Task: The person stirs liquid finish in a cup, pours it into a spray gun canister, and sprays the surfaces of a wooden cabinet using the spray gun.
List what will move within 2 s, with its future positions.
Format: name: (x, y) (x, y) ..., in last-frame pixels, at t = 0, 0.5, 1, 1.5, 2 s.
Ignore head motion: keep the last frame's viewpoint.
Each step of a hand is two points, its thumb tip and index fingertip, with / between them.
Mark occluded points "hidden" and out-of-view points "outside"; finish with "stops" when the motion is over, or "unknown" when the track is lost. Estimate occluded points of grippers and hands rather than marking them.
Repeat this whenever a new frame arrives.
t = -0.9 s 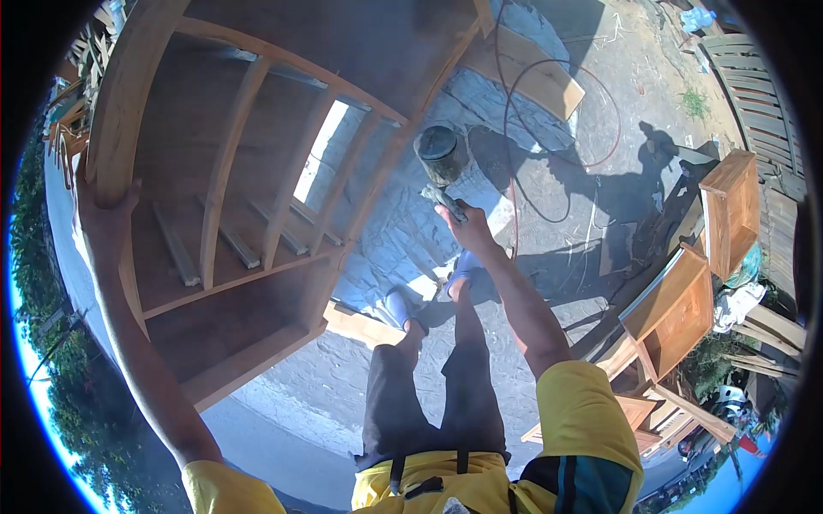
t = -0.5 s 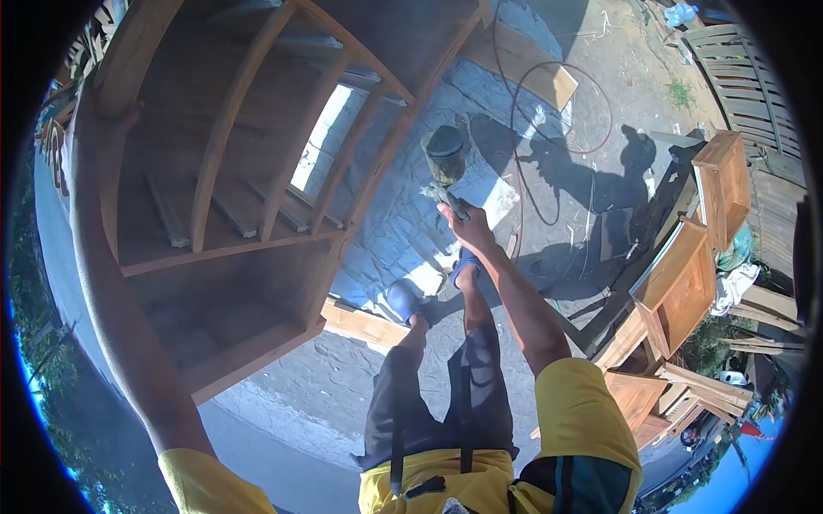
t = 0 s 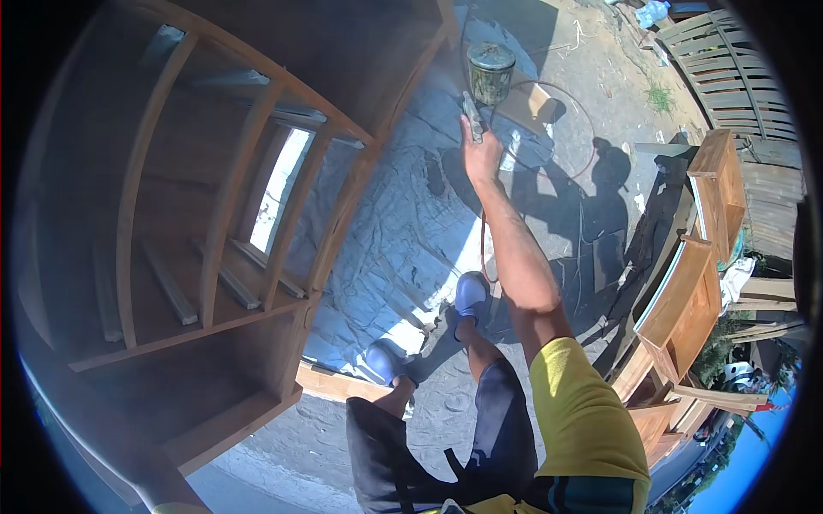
spray gun with metal canister: (485, 86) (473, 68) (500, 63) (521, 42) hidden
right hand: (462, 120)/(469, 132) (452, 90)/(463, 90) (474, 81)/(477, 85) (498, 59)/(494, 75) unknown

